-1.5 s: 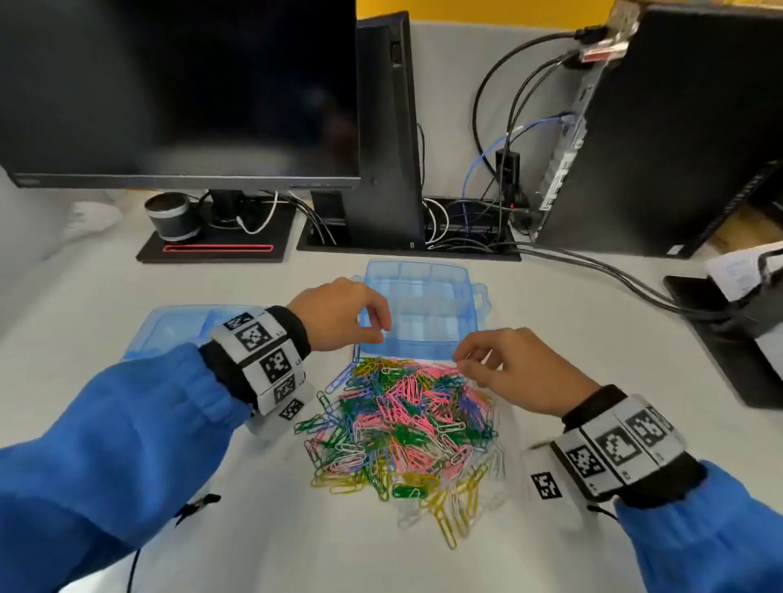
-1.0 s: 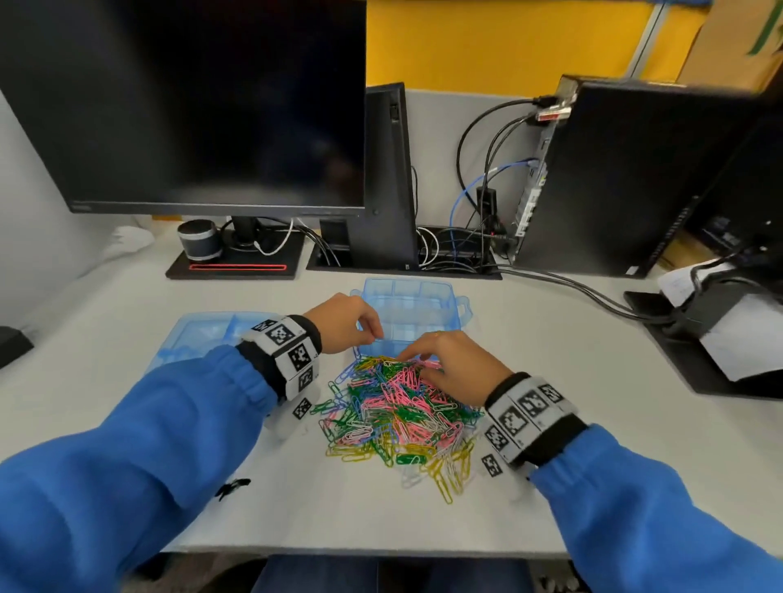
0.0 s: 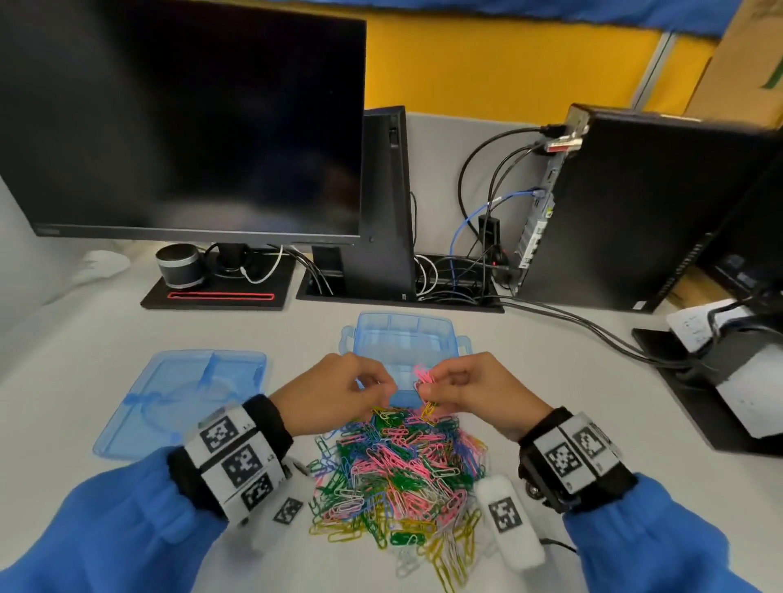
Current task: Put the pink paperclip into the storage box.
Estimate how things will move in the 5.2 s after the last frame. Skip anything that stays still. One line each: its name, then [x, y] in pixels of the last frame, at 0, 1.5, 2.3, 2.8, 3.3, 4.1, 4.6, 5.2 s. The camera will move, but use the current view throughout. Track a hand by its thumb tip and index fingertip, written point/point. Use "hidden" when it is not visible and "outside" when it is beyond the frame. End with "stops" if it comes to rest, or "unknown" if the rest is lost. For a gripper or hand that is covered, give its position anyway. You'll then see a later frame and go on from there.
small bunch of pink paperclips: [423, 377] [455, 378] [425, 341] [449, 346] [458, 362] hidden hidden [434, 375]
green paperclip: hidden hidden [418, 374] [402, 378] stops
green paperclip: hidden hidden hidden hidden hidden [433, 366] [412, 381] [410, 380]
left hand: [392, 386]/[393, 394] [380, 353]/[380, 353] [418, 353]/[416, 349] [413, 345]/[415, 348] [444, 361]/[441, 345] [375, 369]/[377, 371] [371, 404]/[371, 401] [396, 468]/[394, 440]
right hand: [420, 393]/[422, 392] [451, 390]/[447, 391] [417, 353]/[416, 355] [443, 356]/[445, 360] [450, 370]/[456, 365] [446, 370]/[443, 373] [423, 389]/[415, 391] [404, 472]/[409, 452]

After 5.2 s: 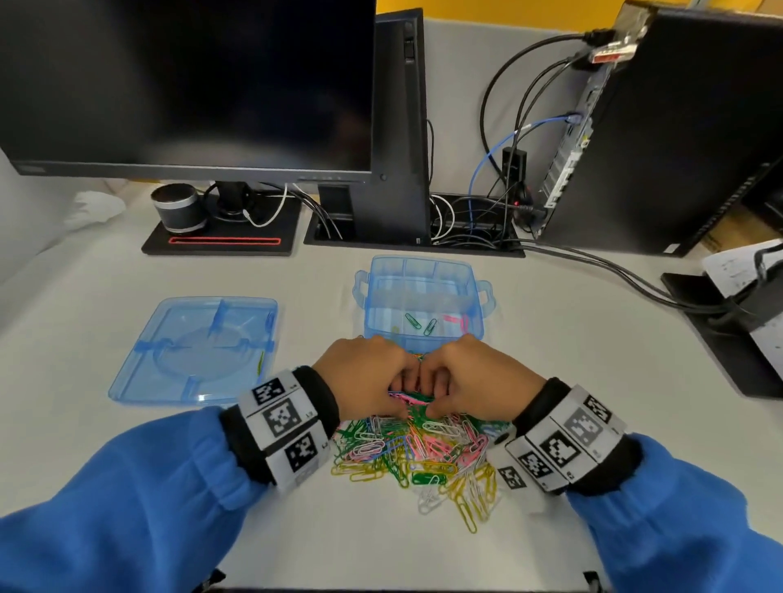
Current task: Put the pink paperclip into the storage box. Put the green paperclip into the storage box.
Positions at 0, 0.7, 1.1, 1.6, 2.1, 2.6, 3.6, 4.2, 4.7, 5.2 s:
linked pink paperclips: [404, 397] [399, 338] [389, 326] [396, 330] [394, 334] [390, 331] [383, 314] [413, 284] [426, 270] [424, 322]
pink paperclip: hidden [432, 356] [433, 339] [434, 320] [437, 318] [458, 307] [458, 320] hidden hidden hidden
blue paperclip: hidden hidden hidden [425, 326] hidden hidden [462, 282] hidden hidden hidden
linked green paperclips: hidden hidden hidden hidden hidden hidden hidden hidden [435, 289] [464, 293]
left hand: [416, 412]/[413, 385] [412, 346]/[409, 346] [404, 329]/[402, 338] [405, 326]/[402, 337] [398, 328]/[397, 340] [397, 326]/[397, 336] [390, 310]/[389, 321] [420, 279]/[421, 284] [424, 272]/[426, 274] [420, 300]/[433, 297]
right hand: [424, 416]/[428, 396] [437, 360]/[434, 364] [412, 328]/[413, 328] [434, 308]/[431, 315] [439, 304]/[431, 307] [463, 295]/[456, 296] [471, 272]/[460, 271] [420, 285]/[418, 277] [441, 306]/[448, 303] [471, 292]/[464, 287]

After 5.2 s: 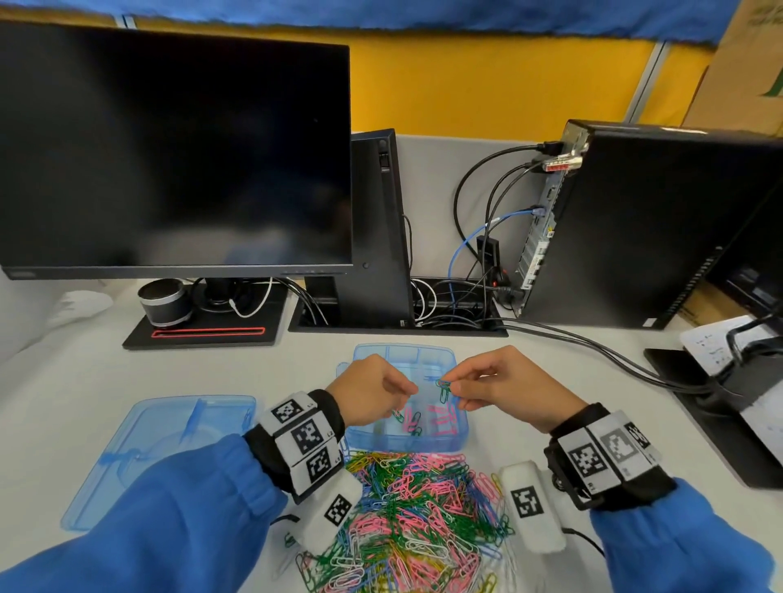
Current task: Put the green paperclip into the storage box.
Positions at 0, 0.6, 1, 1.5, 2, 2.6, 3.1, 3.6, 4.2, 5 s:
linked green paperclips: [444, 390] [433, 386] [424, 389] [407, 379] [391, 377] [389, 389] [418, 378] [378, 384] [378, 378] [390, 372]
blue paperclip: hidden hidden [430, 389] [413, 369] [409, 367] hidden hidden [406, 381] [418, 370] [462, 361]
left hand: [402, 395]/[415, 390] [428, 393]/[427, 386] [412, 380]/[422, 401] [400, 361]/[405, 382] [384, 372]/[373, 391] [384, 392]/[387, 369] [360, 378]/[366, 388] [405, 384]/[409, 401] [389, 371]/[391, 397] [396, 372]/[374, 382]
right hand: [451, 388]/[444, 383] [443, 394]/[437, 384] [434, 390]/[433, 389] [420, 364]/[418, 370] [422, 360]/[420, 374] [397, 388]/[391, 386] [436, 367]/[427, 364] [413, 384]/[404, 373] [421, 372]/[414, 372] [471, 362]/[462, 361]

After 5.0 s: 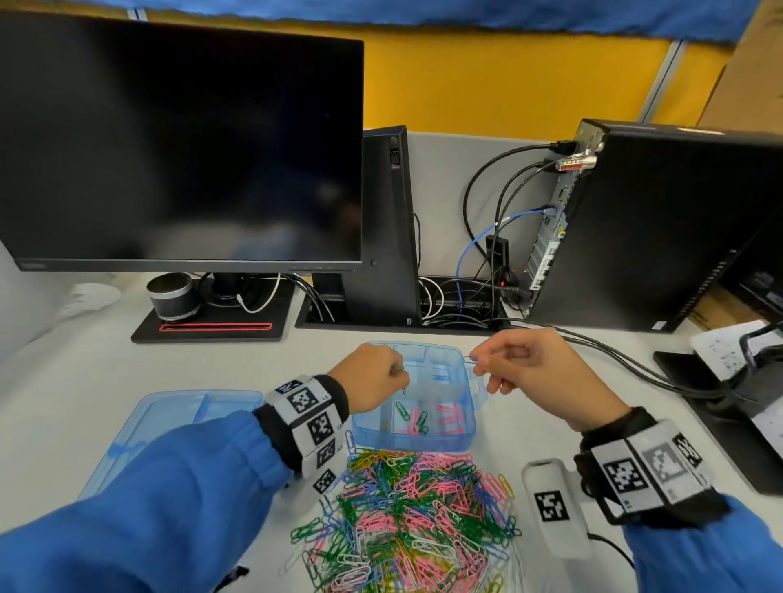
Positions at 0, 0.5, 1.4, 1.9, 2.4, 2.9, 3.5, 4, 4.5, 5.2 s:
linked pink paperclips: [414, 421] [414, 421] [414, 421] [414, 421] hidden hidden hidden hidden hidden [460, 380]
blue paperclip: [471, 361] [456, 383] hidden hidden [441, 370] stops
left hand: [404, 371]/[382, 380] [386, 354]/[370, 357] [376, 370]/[391, 369] [395, 376]/[401, 387] [420, 413]/[413, 392] [423, 416]/[407, 414] [446, 381]/[439, 387] [418, 416]/[405, 385] [413, 422]/[400, 409] [460, 368]/[461, 371]
right hand: [480, 362]/[472, 361] [467, 374]/[449, 376] [408, 421]/[402, 426] [429, 377]/[426, 379] [458, 391]/[454, 394] [454, 387]/[452, 390] [443, 379]/[441, 373] [450, 393]/[447, 389] [451, 402]/[452, 394] [468, 389]/[464, 391]

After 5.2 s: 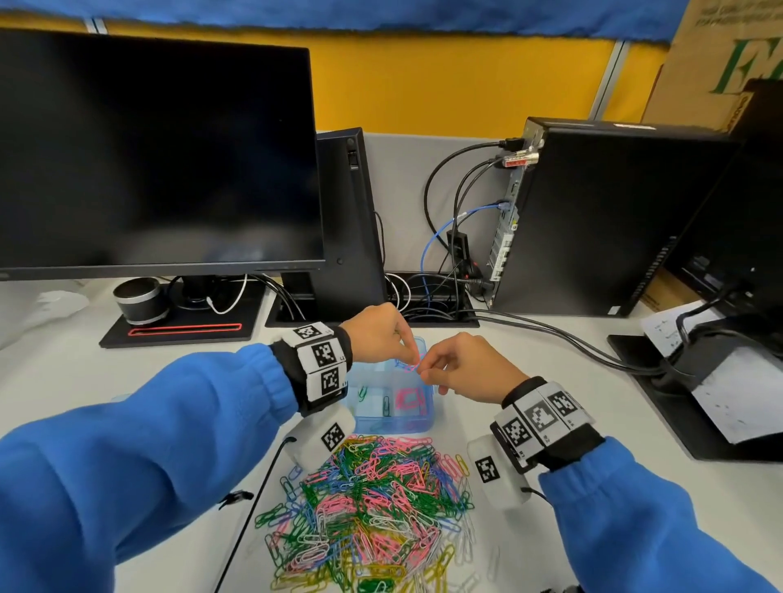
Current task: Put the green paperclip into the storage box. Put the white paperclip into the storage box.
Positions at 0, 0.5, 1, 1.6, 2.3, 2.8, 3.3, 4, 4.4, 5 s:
linked green paperclips: hidden hidden hidden [370, 367] [368, 401] stops
green paperclip: hidden hidden hidden hidden hidden hidden hidden [384, 386] [401, 385] [407, 377]
pink paperclip: hidden hidden hidden hidden hidden hidden [408, 421] [408, 385] [408, 364] [419, 352]
left hand: [416, 357]/[418, 359] [412, 356]/[407, 352] [418, 360]/[406, 354] [397, 326]/[377, 381] [373, 403]/[373, 415] [359, 465]/[371, 461] [349, 419]/[372, 428] [335, 388]/[344, 377] [311, 351]/[337, 359] [383, 291]/[395, 302]
right hand: [425, 376]/[420, 378] [428, 374]/[426, 380] [444, 375]/[438, 382] [442, 374]/[437, 382] [416, 464]/[410, 455] [411, 498]/[413, 466] [409, 432]/[411, 426] [390, 379]/[386, 380] [404, 375]/[401, 375] [414, 361]/[411, 361]

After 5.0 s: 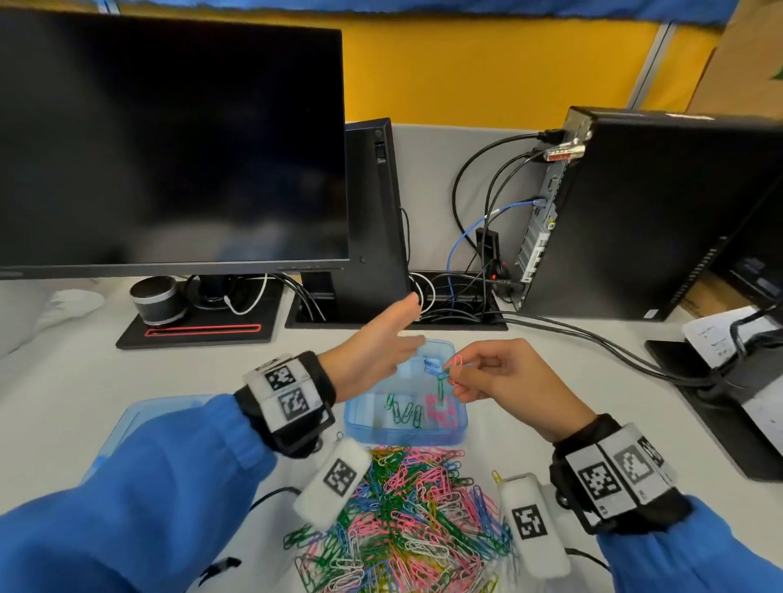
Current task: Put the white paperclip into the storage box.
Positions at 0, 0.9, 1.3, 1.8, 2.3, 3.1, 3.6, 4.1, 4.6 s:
green paperclip: [440, 388] [412, 414] [412, 414] [412, 414] [412, 414] hidden hidden hidden hidden
pink paperclip: [458, 363] [447, 372] [449, 403] [438, 412] [438, 412] hidden hidden hidden hidden
bunch of pink, green and white paperclips: hidden hidden hidden hidden hidden [418, 407] [410, 374] [404, 367] [395, 374]
left hand: [418, 296]/[426, 306] [413, 395]/[408, 409] [406, 397]/[408, 401] [370, 429]/[372, 422] [365, 540]/[354, 535] [383, 348]/[418, 380] [419, 358]/[454, 354] [399, 346]/[437, 353] [389, 352]/[425, 354]
right hand: [452, 372]/[448, 373] [451, 374]/[445, 374] [445, 390]/[450, 388] [436, 355]/[435, 335] [419, 547]/[401, 456] [428, 404]/[429, 395] [415, 353]/[410, 355] [434, 324]/[424, 327] [434, 327]/[422, 329]

